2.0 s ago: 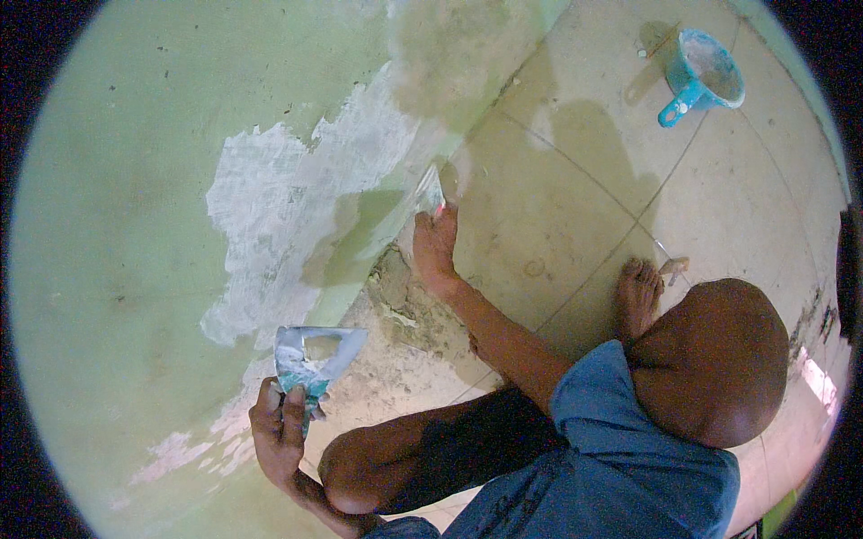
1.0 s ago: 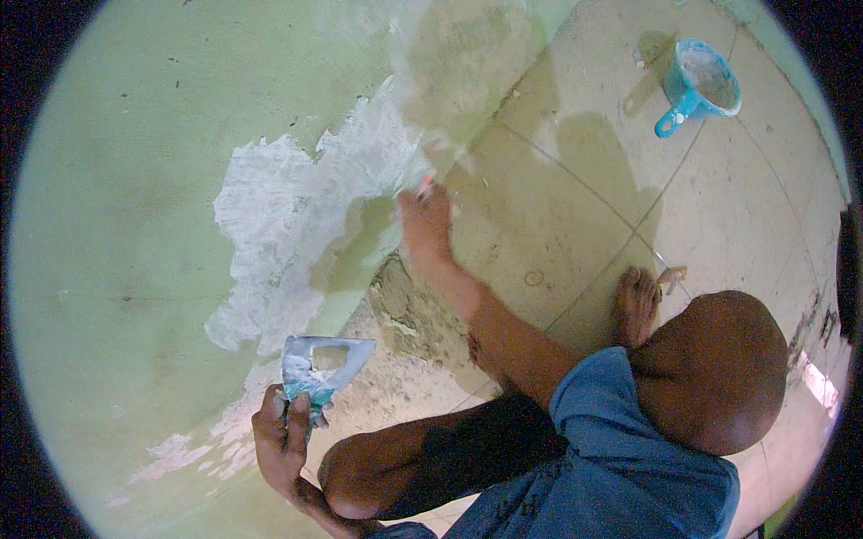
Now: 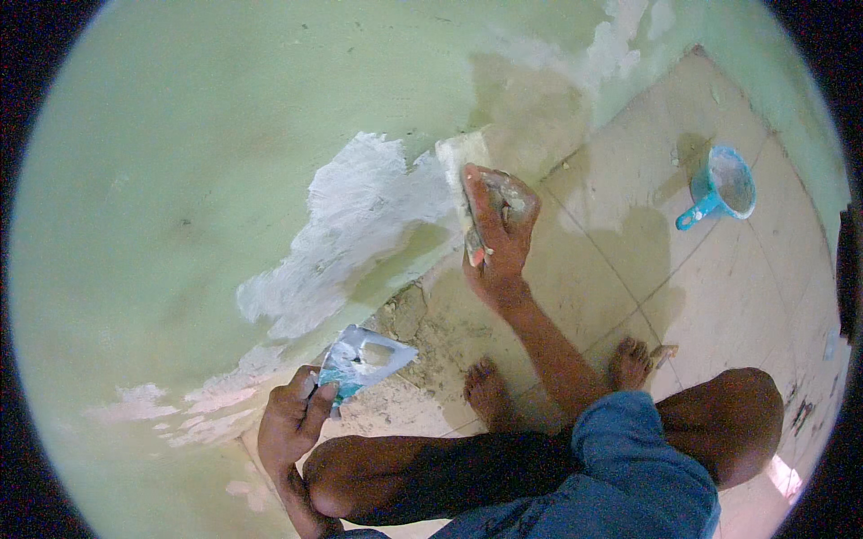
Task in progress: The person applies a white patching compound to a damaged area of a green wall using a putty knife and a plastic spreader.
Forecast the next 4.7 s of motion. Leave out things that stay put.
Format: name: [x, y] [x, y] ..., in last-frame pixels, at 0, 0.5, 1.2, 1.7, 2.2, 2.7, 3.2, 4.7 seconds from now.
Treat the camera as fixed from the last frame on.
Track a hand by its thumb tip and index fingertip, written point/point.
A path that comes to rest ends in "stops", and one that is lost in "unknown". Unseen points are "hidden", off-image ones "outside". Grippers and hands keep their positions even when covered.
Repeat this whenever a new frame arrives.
putty knife with teal handle: [353, 368] [362, 367] [361, 362] [365, 360] [369, 359] [369, 363] stops
plastic spreader with orange edge: [467, 189] [451, 45] [392, 106] [451, 128] [457, 6] [538, 171] [518, 183] [486, 177]
left hand: [331, 388]/[329, 386] [340, 391]/[334, 387] [337, 389]/[329, 382] [341, 387]/[333, 379] [345, 383]/[336, 363] [348, 389]/[339, 382] [342, 386]/[334, 384] [342, 388]/[333, 385]
right hand: [456, 226]/[470, 171] [454, 82]/[422, 42] [412, 141]/[366, 90] [462, 152]/[428, 106] [435, 37]/outside [564, 181]/[554, 166] [558, 186]/[520, 169] [456, 205]/[490, 159]

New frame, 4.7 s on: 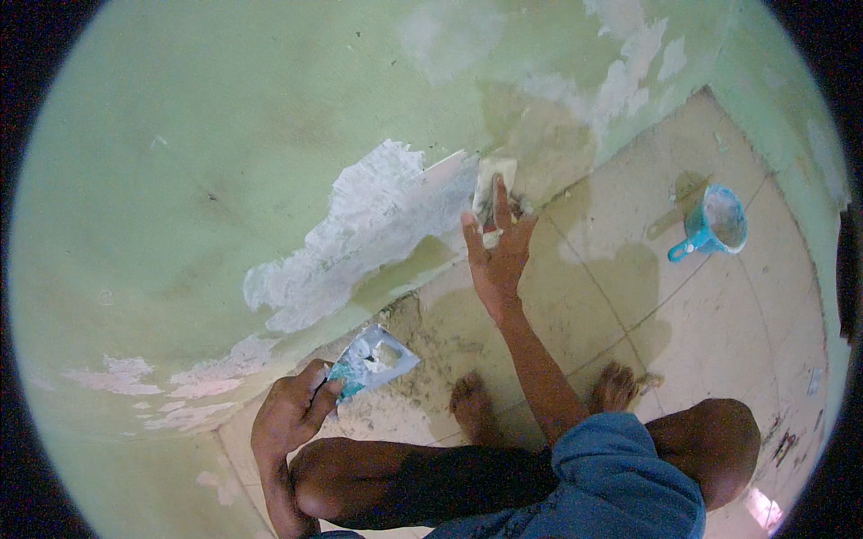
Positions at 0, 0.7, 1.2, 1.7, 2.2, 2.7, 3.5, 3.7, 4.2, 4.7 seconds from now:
plastic spreader with orange edge: [494, 197] [452, 193] [447, 174] [465, 179] [465, 179] [463, 178] [515, 242] [513, 243] [517, 230] [537, 192]
right hand: [463, 221]/[500, 180] [423, 222]/[447, 173] [426, 208]/[442, 163] [496, 229]/[514, 199] [459, 213]/[500, 182] [459, 213]/[502, 181] [523, 257]/[526, 247] [520, 270]/[522, 253] [517, 241]/[514, 239] [522, 203]/[544, 177]

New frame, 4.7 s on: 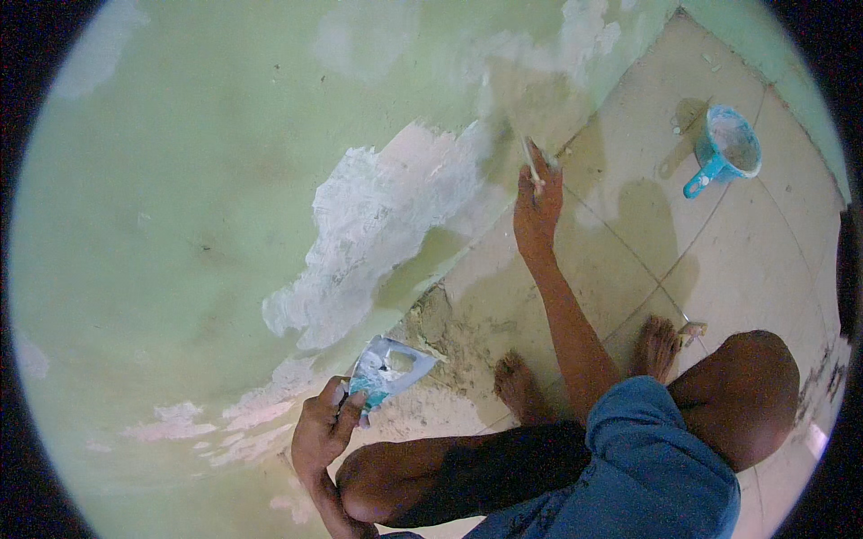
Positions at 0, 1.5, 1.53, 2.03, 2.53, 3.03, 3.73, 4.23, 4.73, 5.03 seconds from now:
plastic spreader with orange edge: [530, 160] [408, 200] [397, 216] [424, 225] [424, 160] [421, 185] [482, 203] [444, 218] [449, 220] [444, 208]
right hand: [516, 176]/[533, 143] [420, 228]/[401, 172] [418, 237]/[397, 184] [433, 247]/[412, 212] [450, 188]/[408, 170] [432, 210]/[408, 170] [496, 216]/[486, 182] [464, 231]/[446, 194] [467, 234]/[452, 196] [440, 234]/[450, 189]

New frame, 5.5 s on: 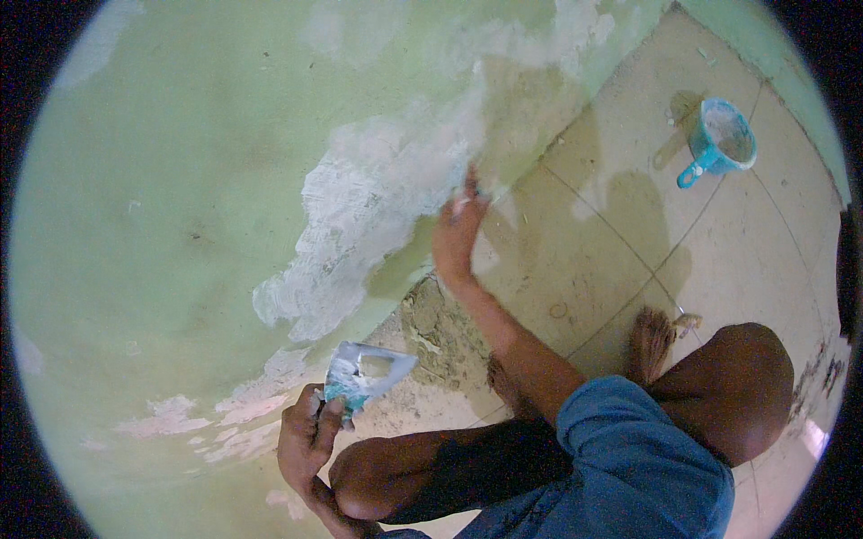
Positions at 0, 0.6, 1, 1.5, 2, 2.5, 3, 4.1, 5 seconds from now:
putty knife with teal handle: [355, 380] [364, 361] [376, 340] [383, 330] [319, 382] [356, 392] [358, 372] [265, 362] [268, 360]
plastic spreader with orange edge: [464, 195] [431, 242] [435, 250] [419, 304] [532, 183] [460, 199] [512, 162] [414, 223] [478, 227]
left hand: [337, 398]/[338, 399] [347, 381]/[346, 380] [361, 344]/[374, 345] [367, 336]/[369, 327] [308, 397]/[314, 394] [347, 409]/[351, 410] [349, 389]/[351, 392] [267, 407]/[273, 399] [262, 384]/[270, 374]
right hand: [448, 209]/[473, 172] [437, 253]/[438, 219] [450, 264]/[439, 245] [451, 320]/[421, 308] [532, 192]/[533, 185] [456, 217]/[474, 179] [495, 179]/[500, 163] [413, 246]/[434, 215] [465, 247]/[472, 214]

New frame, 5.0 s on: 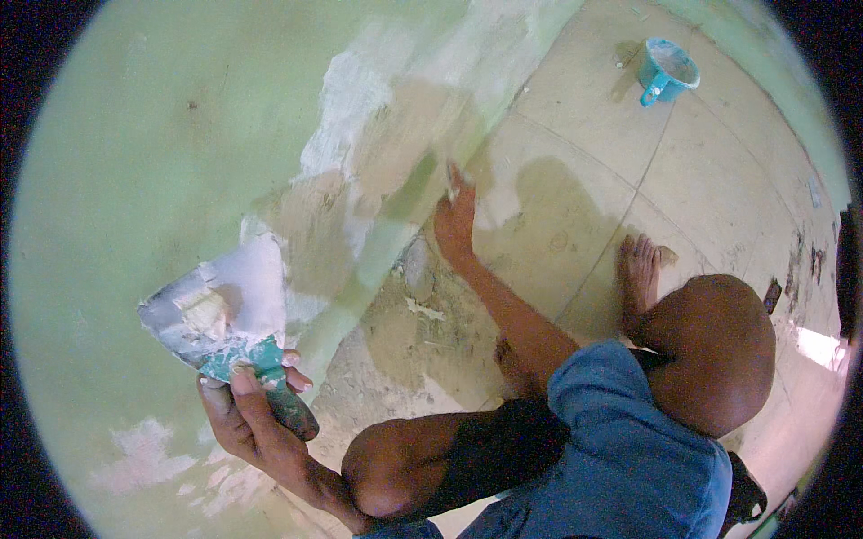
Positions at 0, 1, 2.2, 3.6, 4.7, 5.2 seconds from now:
putty knife with teal handle: [235, 330] [222, 332] [237, 331] [510, 200] [533, 190] [432, 289]
plastic spreader with orange edge: [450, 179] [363, 265] [474, 218] [560, 232] [572, 229] [485, 289]
left hand: [229, 365]/[239, 353] [227, 365]/[230, 355] [245, 363]/[251, 360] [504, 207]/[512, 209] [422, 358]/[413, 349] [463, 301]/[461, 299]
right hand: [439, 204]/[443, 166] [360, 286]/[374, 246] [487, 225]/[480, 215] [556, 240]/[545, 230] [569, 234]/[563, 224] [497, 283]/[489, 272]

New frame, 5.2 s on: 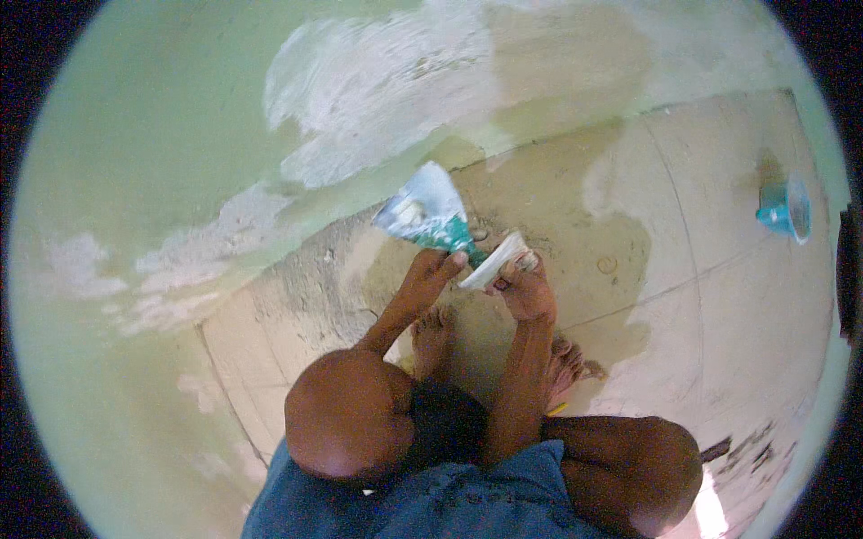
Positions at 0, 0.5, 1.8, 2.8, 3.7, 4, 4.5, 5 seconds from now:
putty knife with teal handle: [438, 226] [392, 231] [339, 280] [162, 292] [149, 340] [148, 327] [142, 344] [147, 327]
plastic spreader with orange edge: [494, 261] [475, 230] [471, 207] [508, 189] [485, 159] [469, 185] [441, 163] [490, 163]
left hand: [463, 260]/[461, 255] [401, 260]/[402, 251] [325, 292]/[344, 279] [160, 322]/[172, 308] [140, 354]/[156, 333] [141, 353]/[158, 330] [144, 364]/[147, 333] [157, 350]/[136, 320]
right hand: [509, 265]/[508, 247] [490, 239]/[493, 228] [487, 229]/[460, 213] [508, 193]/[518, 195] [463, 167]/[470, 168] [456, 193]/[464, 193] [429, 176]/[451, 157] [485, 171]/[486, 169]

